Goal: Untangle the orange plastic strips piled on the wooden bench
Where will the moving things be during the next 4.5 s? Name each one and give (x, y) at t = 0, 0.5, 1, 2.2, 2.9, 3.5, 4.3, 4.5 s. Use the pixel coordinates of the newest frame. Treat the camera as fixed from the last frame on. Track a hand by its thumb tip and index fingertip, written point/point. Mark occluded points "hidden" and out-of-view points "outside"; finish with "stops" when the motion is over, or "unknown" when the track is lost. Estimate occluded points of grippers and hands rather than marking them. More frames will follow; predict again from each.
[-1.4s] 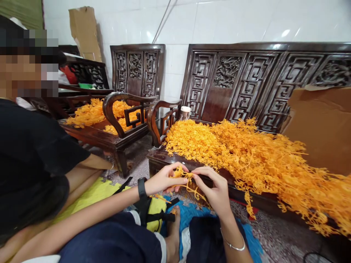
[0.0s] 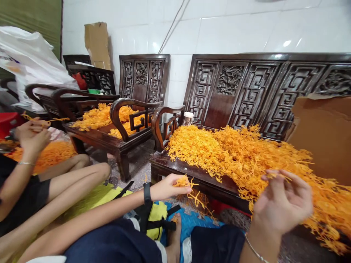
orange plastic branched sprig: (188, 186) (182, 173) (189, 188) (190, 194) (190, 188) (186, 176) (186, 186) (187, 190)
left hand: (193, 189)/(188, 191) (188, 175)/(185, 173) (194, 195)/(191, 177) (197, 191)/(187, 196) (188, 182)/(185, 186) (186, 175)/(184, 172) (190, 184)/(187, 185) (193, 186)/(190, 193)
right hand: (280, 174)/(290, 174) (202, 161)/(201, 151) (191, 178)/(182, 168) (223, 171)/(224, 172) (205, 145)/(208, 136) (193, 169)/(186, 168) (197, 176)/(198, 176) (202, 172)/(205, 173)

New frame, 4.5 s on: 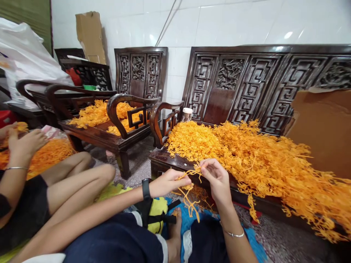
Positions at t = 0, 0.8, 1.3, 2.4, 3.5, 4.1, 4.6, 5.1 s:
orange plastic branched sprig: (188, 186) (192, 192) (190, 188) (185, 173) (180, 173) (199, 187) (204, 199) (202, 198)
left hand: (194, 182)/(190, 189) (199, 186)/(189, 195) (196, 179)/(188, 193) (189, 167)/(184, 177) (189, 179)/(187, 175) (201, 187)/(194, 199) (207, 201)/(197, 212) (205, 199)/(192, 210)
right hand: (202, 168)/(205, 169) (213, 170)/(215, 173) (202, 181)/(199, 181) (216, 134)/(222, 128) (187, 175)/(186, 172) (215, 180)/(215, 181) (226, 188)/(226, 190) (227, 188)/(227, 190)

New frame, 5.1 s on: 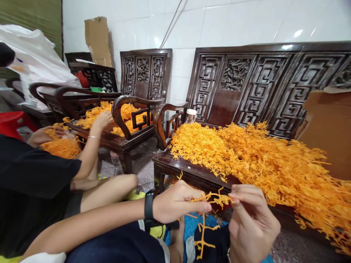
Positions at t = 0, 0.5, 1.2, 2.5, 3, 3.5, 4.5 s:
orange plastic branched sprig: (207, 206) (173, 176) (173, 166) (187, 183) (195, 185) (192, 189) (191, 192)
left hand: (210, 208)/(196, 218) (181, 174)/(173, 187) (183, 164)/(182, 169) (196, 181)/(199, 170) (196, 181)/(192, 189) (197, 182)/(193, 192) (201, 182)/(195, 189)
right hand: (234, 195)/(234, 198) (331, 208)/outside (211, 147)/(210, 144) (193, 184)/(192, 185) (200, 187)/(199, 183) (200, 190)/(201, 193) (199, 192)/(199, 195)

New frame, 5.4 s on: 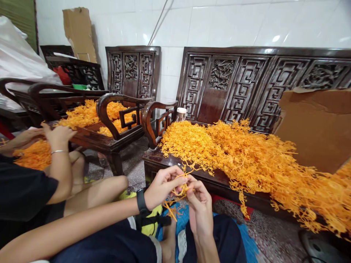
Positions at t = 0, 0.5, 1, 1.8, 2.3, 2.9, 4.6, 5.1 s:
orange plastic branched sprig: (179, 190) (177, 189) (166, 172) (171, 171) (182, 183) (174, 193) hidden hidden
left hand: (188, 179)/(183, 184) (182, 169)/(179, 173) (172, 159)/(171, 164) (177, 169)/(181, 148) (188, 196)/(189, 158) (177, 166)/(180, 172) (172, 206)/(172, 202) unknown
right hand: (188, 189)/(189, 194) (182, 196)/(182, 201) (206, 180)/(205, 178) (173, 178)/(171, 169) (187, 175)/(184, 174) (207, 161)/(197, 153) (196, 203)/(197, 200) (212, 213)/(206, 197)

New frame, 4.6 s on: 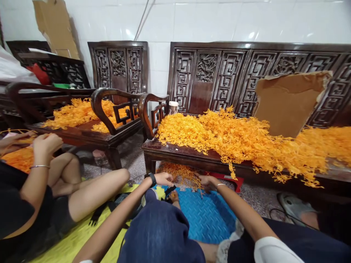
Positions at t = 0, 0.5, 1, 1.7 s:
right hand: (194, 182)/(194, 181) (208, 188)/(202, 177) (229, 198)/(210, 188) (223, 239)/(222, 242)

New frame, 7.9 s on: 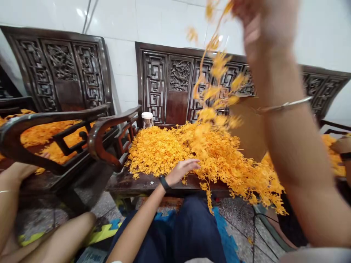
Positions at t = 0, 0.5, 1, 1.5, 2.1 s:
orange plastic sprig with flower heads: (214, 73) (119, 195) (142, 213) (154, 221) (147, 221)
left hand: (197, 164)/(203, 163) (116, 153)/(136, 147) (159, 171)/(156, 182) (168, 168)/(168, 181) (165, 181)/(162, 193)
right hand: outside (174, 174)/(172, 172) (177, 147)/(172, 143) (174, 138)/(175, 140) (168, 134)/(170, 134)

